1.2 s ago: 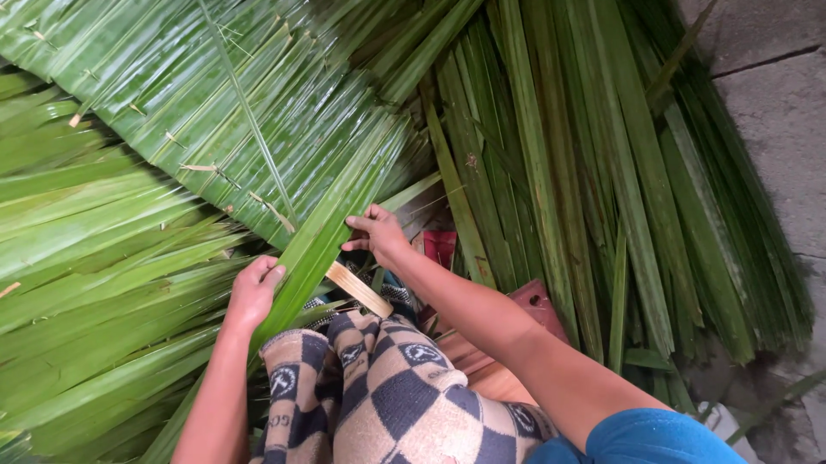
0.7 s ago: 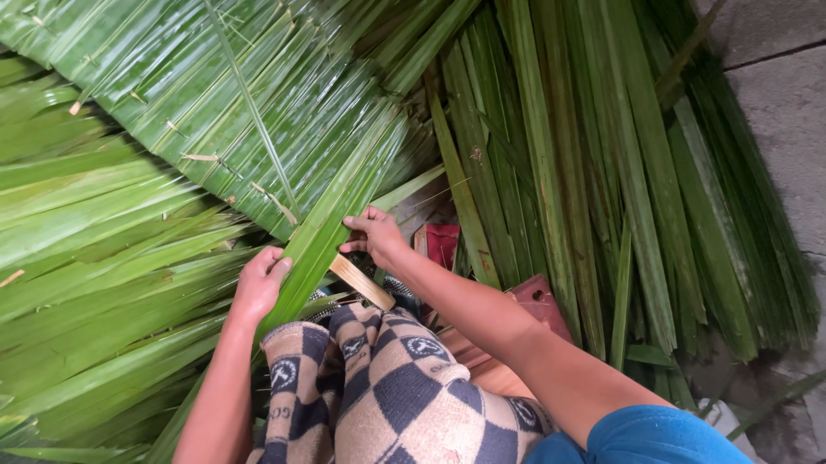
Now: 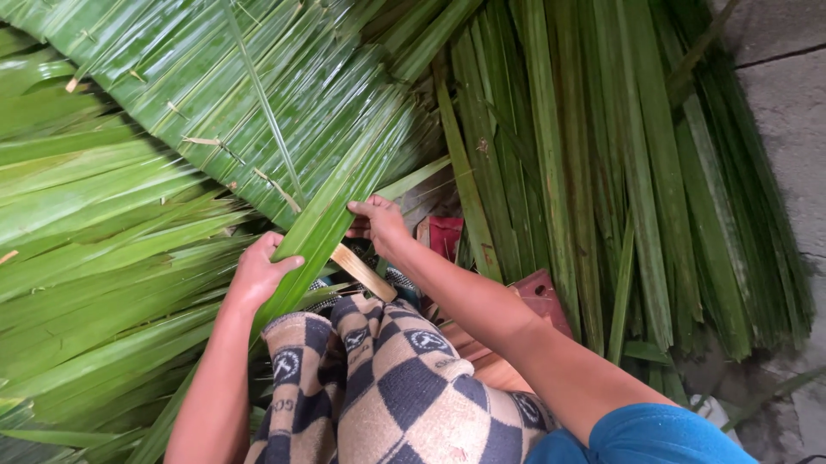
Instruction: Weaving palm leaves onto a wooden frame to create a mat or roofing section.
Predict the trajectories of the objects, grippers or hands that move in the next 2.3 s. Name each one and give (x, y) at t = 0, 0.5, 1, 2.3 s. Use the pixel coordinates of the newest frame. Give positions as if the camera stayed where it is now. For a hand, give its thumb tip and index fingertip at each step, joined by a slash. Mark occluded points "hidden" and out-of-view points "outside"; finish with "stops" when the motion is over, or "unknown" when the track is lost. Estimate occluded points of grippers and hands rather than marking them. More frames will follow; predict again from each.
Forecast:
left hand: (298, 259)/(292, 248) (302, 253)/(296, 238) (307, 250)/(296, 237) (348, 248)/(307, 235)
right hand: (351, 205)/(363, 211) (343, 206)/(358, 209) (330, 220)/(334, 217) (334, 211)/(342, 211)

